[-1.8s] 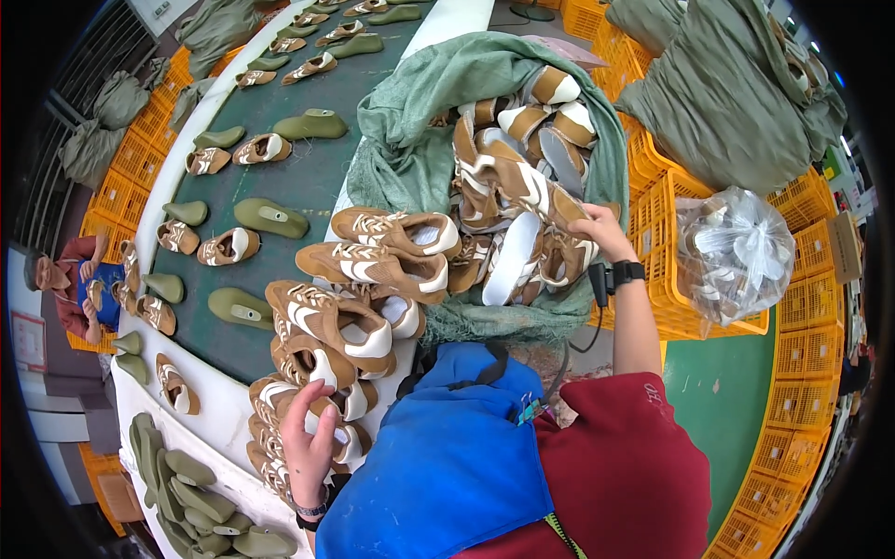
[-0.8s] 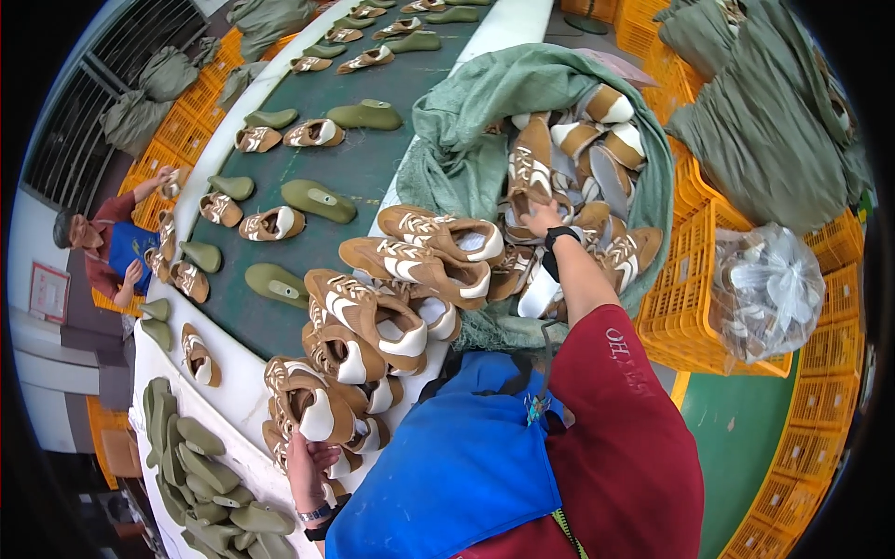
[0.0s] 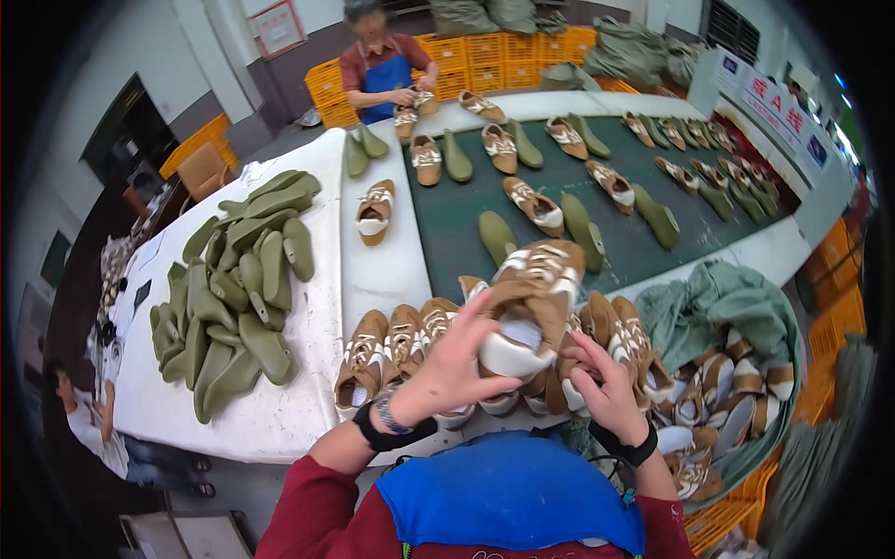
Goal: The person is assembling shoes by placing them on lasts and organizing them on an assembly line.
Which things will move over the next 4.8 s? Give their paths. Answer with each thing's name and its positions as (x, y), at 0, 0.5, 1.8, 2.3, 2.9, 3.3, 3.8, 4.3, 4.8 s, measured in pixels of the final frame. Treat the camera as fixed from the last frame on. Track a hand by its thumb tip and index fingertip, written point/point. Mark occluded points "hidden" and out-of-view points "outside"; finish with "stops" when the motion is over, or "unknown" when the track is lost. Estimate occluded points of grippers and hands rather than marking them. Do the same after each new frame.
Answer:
brown and white sneaker: (531, 307) (328, 209) (342, 206) (342, 206) (342, 206) (342, 206) (342, 206) (342, 206) hidden
brown and white sneaker: (475, 291) (481, 304) (476, 236) (503, 307) (517, 311) (528, 349) (530, 338) (498, 305) (515, 291)
green shoe last: (298, 247) (298, 247) (337, 275) (335, 295) stops
left hand: (511, 380)/(503, 330) (346, 255)/(331, 244) (357, 313)/(343, 278) (476, 340)/(474, 311) (505, 342)/(493, 305) (500, 340)/(498, 314) (516, 372)/(532, 362) (484, 331)/(486, 295) (542, 342)/(553, 318)
right hand: (580, 371)/(575, 348) (544, 345)/(544, 325) (487, 331)/(481, 316) (516, 340)/(520, 305) (530, 357)/(526, 343) (555, 384)/(548, 382) (557, 360)/(563, 344) (537, 332)/(521, 316) (531, 343)/(536, 317)

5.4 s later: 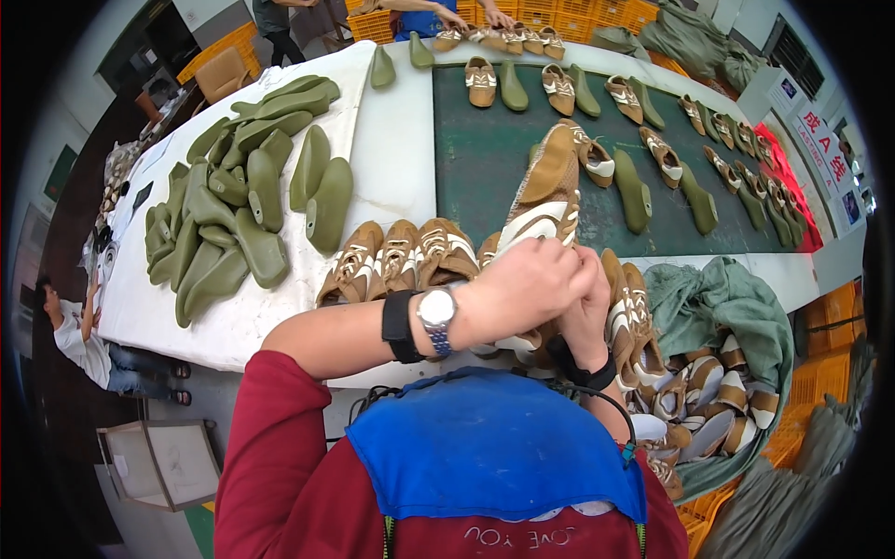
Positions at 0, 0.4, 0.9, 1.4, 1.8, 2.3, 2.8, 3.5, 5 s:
brown and white sneaker: (543, 217) (515, 232) (497, 177) (500, 152) (525, 150) stops
green shoe last: (329, 204) (329, 204) (329, 204) (330, 206) (331, 204) (463, 167) (482, 194) stops
brown and white sneaker: (636, 426) (636, 426) (636, 426) (636, 426) (636, 426) (636, 426) (613, 425) (733, 382) (378, 119)
left hand: (557, 282)/(581, 259) (496, 222)/(508, 181) (433, 209)/(424, 176) (326, 233)/(308, 206) (323, 221)/(310, 196) (451, 169)/(438, 155) (435, 191)/(433, 173) (576, 370)/(647, 354) (373, 155)/(384, 156)
right hand: (557, 273)/(555, 264) (546, 282)/(559, 246) (521, 248)/(529, 227) (510, 171)/(514, 159) (639, 223)/(639, 207) (674, 427)/(677, 419) (635, 448)/(638, 450) (750, 409)/(767, 406) (653, 466)/(659, 470)

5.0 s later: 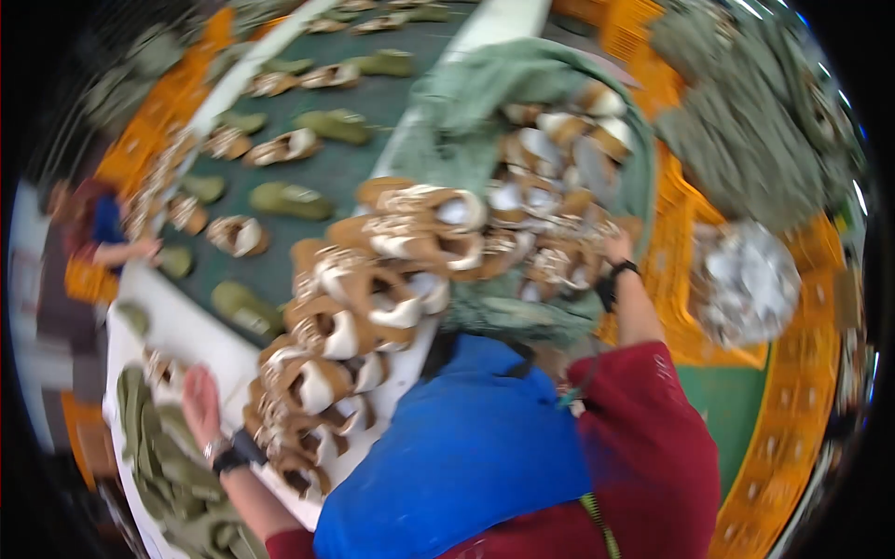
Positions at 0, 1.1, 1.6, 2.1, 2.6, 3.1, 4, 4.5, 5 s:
brown and white sneaker: (601, 235) (391, 276) (338, 310) (204, 386) (155, 351) stops
brown and white sneaker: hidden hidden hidden hidden (559, 220) (550, 236) (321, 282) (199, 344) (282, 429)
left hand: (186, 381)/(191, 371) (383, 370)/(346, 318) (251, 388)/(273, 356) (192, 416)/(186, 406) (271, 364)/(260, 334) (399, 385)/(386, 343) (272, 369)/(261, 332) (210, 395)/(195, 396) (327, 461)/(312, 464)
right hand: (599, 236)/(607, 230) (442, 193)/(418, 189) (386, 246)/(346, 215) (508, 205)/(497, 199) (560, 236)/(559, 237) (549, 222)/(552, 208) (466, 164)/(447, 184) (558, 215)/(557, 218) (576, 262)/(587, 258)

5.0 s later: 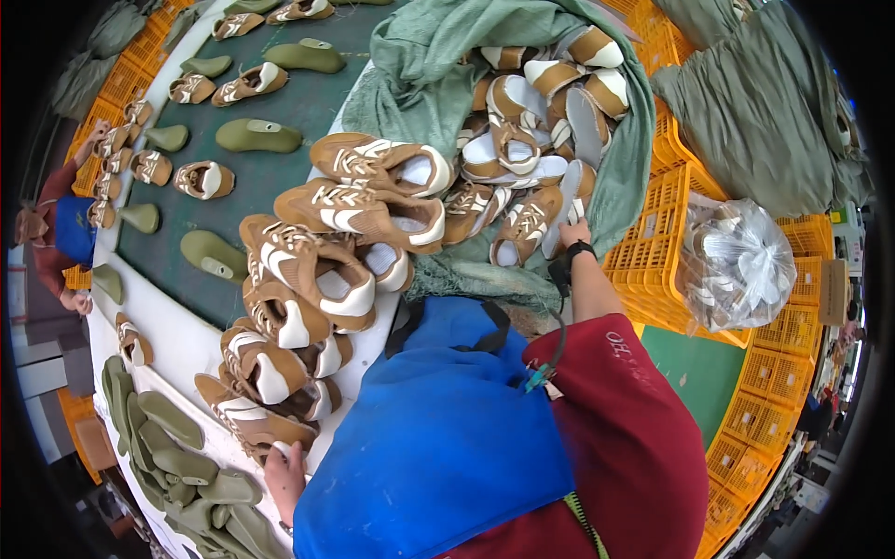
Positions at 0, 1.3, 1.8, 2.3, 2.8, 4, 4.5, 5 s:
brown and white sneaker: (586, 126) (584, 129) (582, 158) (229, 107) (100, 324) (121, 291) (145, 332) (145, 332)
left hand: (297, 448)/(284, 450) (269, 451)/(249, 437) (342, 451)/(340, 439) (372, 443)/(368, 433) (396, 463)/(391, 460) (360, 497)/(348, 482) (199, 427)/(180, 431) (205, 425)/(195, 430)
right hand: (561, 221)/(573, 216) (568, 189)/(586, 175) (655, 139)/(654, 113) outside (82, 318)/(58, 275) (122, 312)/(100, 299) (187, 310)/(178, 305) (258, 263)/(242, 247)

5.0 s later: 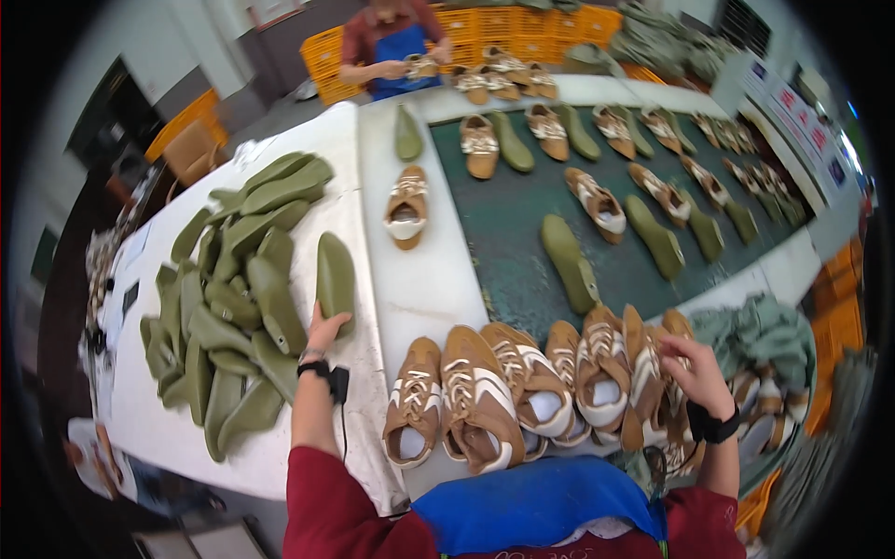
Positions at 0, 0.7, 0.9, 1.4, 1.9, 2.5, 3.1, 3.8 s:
green shoe last: (334, 282) (343, 307) (346, 264) (364, 245) stops
green shoe last: (277, 306) (277, 306) (277, 306) (270, 287) (359, 291) (456, 264) (458, 293) (458, 293)
brown and white sneaker: (679, 458) (679, 458) (679, 458) (679, 458) (679, 458) (679, 458) (678, 455) (749, 437)
left hand: (348, 315)/(325, 299) (340, 336)/(336, 305) (341, 285)/(339, 264) (283, 320)/(266, 315) (331, 317)/(331, 309) (433, 278)/(436, 248) (399, 314)/(394, 285) (601, 440)/(619, 403)
right hand: (668, 363)/(666, 341) (735, 457)/(733, 455) (726, 464)/(721, 467) (699, 471)/(697, 474) (674, 468)/(671, 472) (663, 482)/(657, 487) (675, 448)/(698, 453) (767, 441)/(761, 430)

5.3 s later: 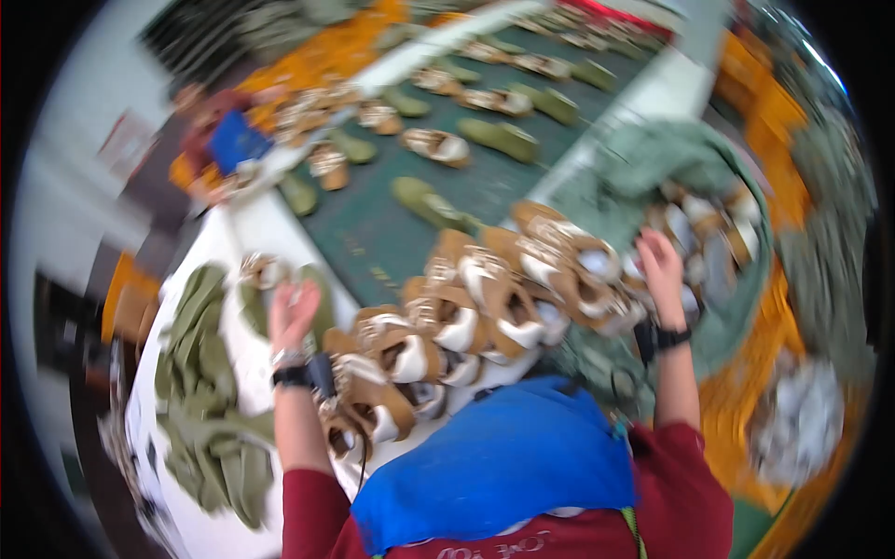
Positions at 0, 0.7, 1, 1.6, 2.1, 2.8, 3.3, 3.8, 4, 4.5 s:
brown and white sneaker: (262, 270) (263, 247) stops
brown and white sneaker: hidden (614, 298) (678, 296) (528, 392) (398, 330) (401, 346) (395, 344) (382, 332) (341, 338) (368, 213)
left hand: (282, 282)/(293, 282) (378, 342)/(382, 317) (412, 340)/(414, 314) (441, 368)/(474, 343) (398, 379)/(391, 335) (411, 348)/(388, 327) (380, 349)/(363, 322) (406, 355)/(416, 348) (366, 342)/(372, 330) (313, 367)/(298, 349)
right hand: (641, 251)/(641, 238) (596, 306)/(614, 307) (685, 321)/(679, 296) (561, 282)/(530, 251) (486, 318)/(482, 273) (454, 343)/(428, 331) (457, 361)/(445, 370) (467, 312)/(461, 276) (433, 374)/(414, 344) (408, 221)/(401, 209)

